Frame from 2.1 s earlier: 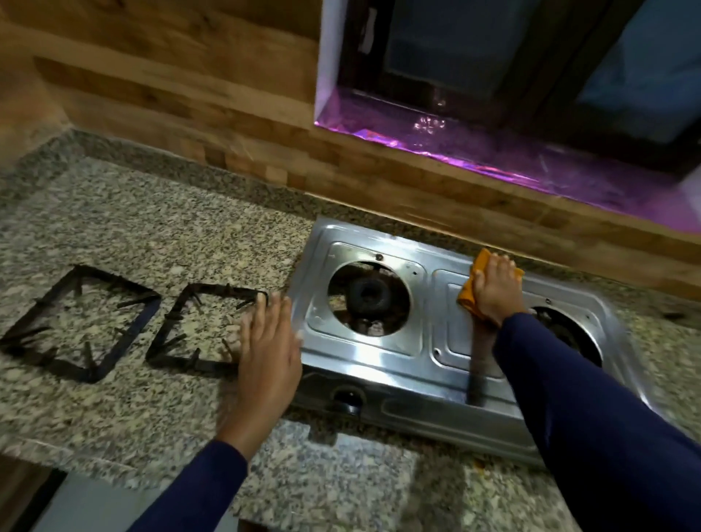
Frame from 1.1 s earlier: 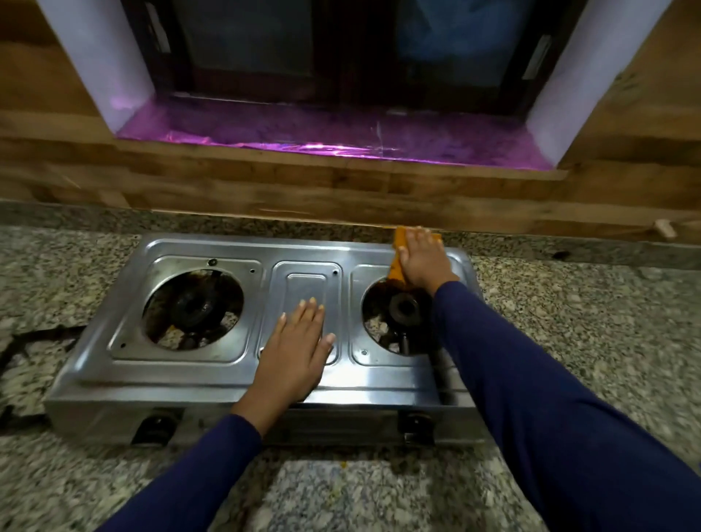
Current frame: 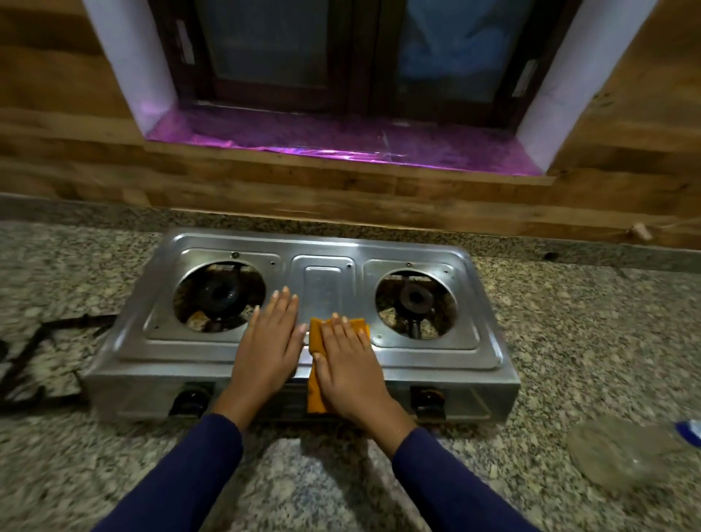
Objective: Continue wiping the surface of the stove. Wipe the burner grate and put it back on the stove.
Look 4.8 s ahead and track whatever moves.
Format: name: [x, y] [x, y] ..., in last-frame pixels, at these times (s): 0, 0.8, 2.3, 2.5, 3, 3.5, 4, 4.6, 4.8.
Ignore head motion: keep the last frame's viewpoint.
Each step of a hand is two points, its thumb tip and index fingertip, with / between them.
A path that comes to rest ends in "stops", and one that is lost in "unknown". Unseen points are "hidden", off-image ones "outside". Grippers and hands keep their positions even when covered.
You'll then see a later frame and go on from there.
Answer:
orange cloth: [326, 360] [244, 239] [87, 352] [102, 356] [124, 376] [106, 380] [70, 339] [294, 364] [367, 375]
black square burner grate: [53, 362] [53, 362] [53, 362] [60, 364] [35, 366] outside outside [172, 386] [233, 425]
left hand: [303, 323]/[294, 296] [130, 325]/[117, 289] [14, 370]/outside [20, 370]/[3, 357] outside/[7, 361] outside outside [85, 337]/[98, 361] [184, 364]/[180, 394]
right hand: [318, 351]/[324, 317] [209, 237]/[229, 218] [20, 359]/[17, 338] [43, 363]/[44, 336] [71, 404]/[52, 361] [33, 413]/[18, 378] outside [257, 362]/[237, 338] [341, 352]/[344, 328]

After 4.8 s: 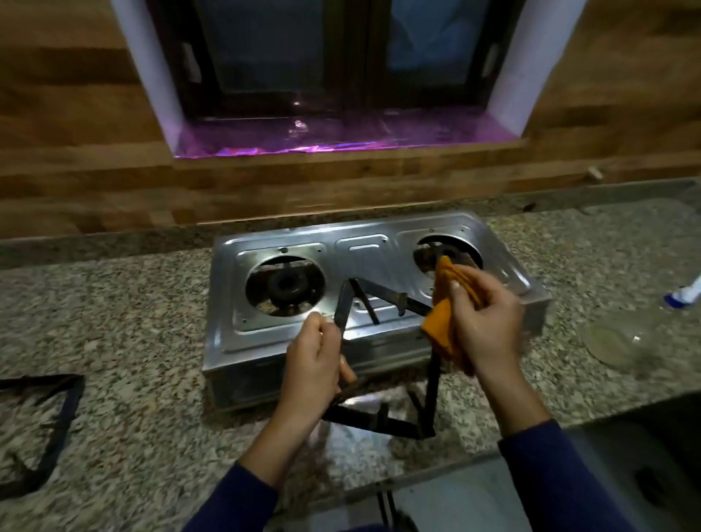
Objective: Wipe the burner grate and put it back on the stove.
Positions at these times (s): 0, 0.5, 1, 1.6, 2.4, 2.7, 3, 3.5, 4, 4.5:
orange cloth: [447, 313] [483, 334] [510, 382] [536, 402] [536, 402] [536, 402] [536, 402] [536, 402] [535, 380] [389, 403]
black square burner grate: [383, 356] [504, 365] [511, 372] [486, 311] [445, 255] [444, 261] [442, 263] [441, 261] [450, 257] [450, 257]
left hand: [332, 319]/[338, 342] [479, 313]/[481, 334] [516, 325]/[492, 343] [470, 273]/[460, 297] [428, 242]/[431, 238] [425, 245]/[424, 245] [425, 247]/[424, 247] [427, 254]/[420, 251] [506, 318]/[509, 311] [349, 362]/[352, 350]
right hand: [450, 284]/[447, 266] [522, 304]/[517, 281] [555, 361]/[543, 343] [541, 335]/[532, 318] [491, 258]/[483, 250] [489, 260]/[481, 253] [485, 264]/[477, 256] [486, 263]/[483, 252] [540, 384]/[552, 374] [392, 395]/[386, 374]

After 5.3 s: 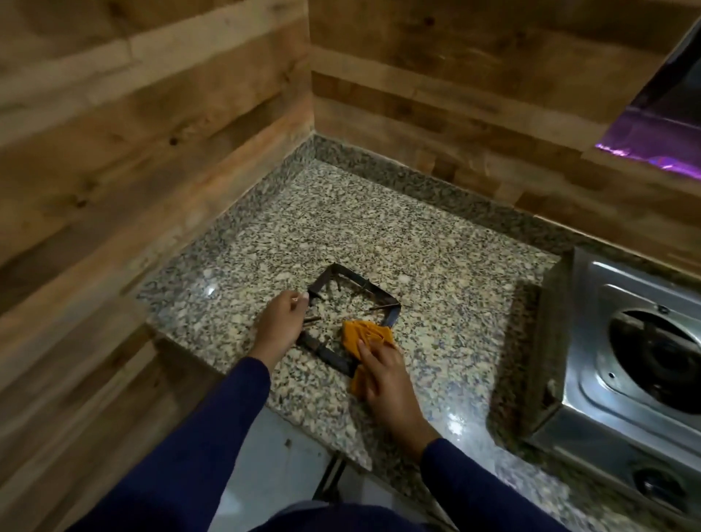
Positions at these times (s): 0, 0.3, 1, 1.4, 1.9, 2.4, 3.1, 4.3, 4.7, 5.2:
orange cloth: [365, 347] [371, 350] [447, 356] [550, 356] outside outside outside outside stops
black square burner grate: [347, 318] [343, 317] [422, 290] [530, 302] outside outside outside outside outside [673, 359]
left hand: [305, 293]/[302, 297] [318, 275]/[320, 312] [372, 249]/[389, 291] [445, 245]/[460, 293] [642, 315]/[634, 377] outside outside outside/[682, 318] [674, 327]/[670, 327] [630, 328]/[625, 325]
right hand: [363, 371]/[358, 343] [377, 365]/[365, 347] [464, 358]/[467, 325] [593, 358]/[587, 323] outside outside outside outside outside outside

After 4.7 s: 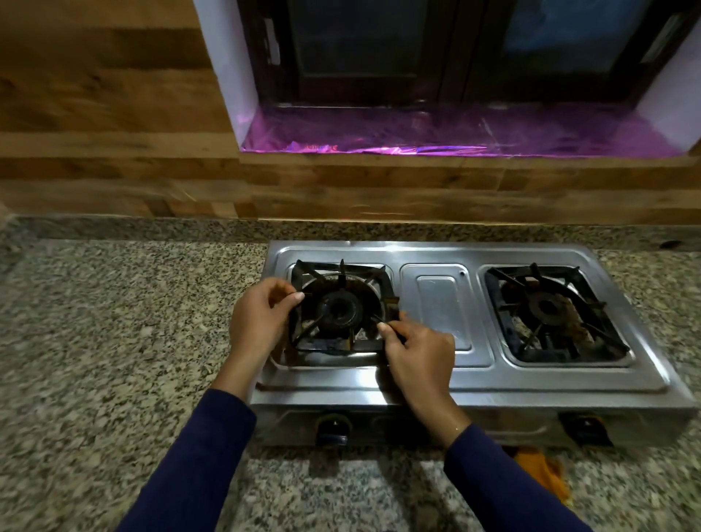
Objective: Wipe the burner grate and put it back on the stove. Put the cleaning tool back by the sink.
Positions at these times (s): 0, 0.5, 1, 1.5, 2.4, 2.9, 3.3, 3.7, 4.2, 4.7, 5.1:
orange cloth: [542, 474] [542, 474] [542, 474] outside outside outside outside outside outside outside outside
left hand: [301, 292]/[296, 294] [293, 302]/[286, 302] [295, 312]/[287, 295] [400, 476]/[416, 444] outside outside outside outside outside unknown
right hand: [383, 326]/[382, 329] [368, 338]/[368, 338] [367, 339]/[375, 322] [482, 472]/[489, 455] outside outside outside outside outside unknown

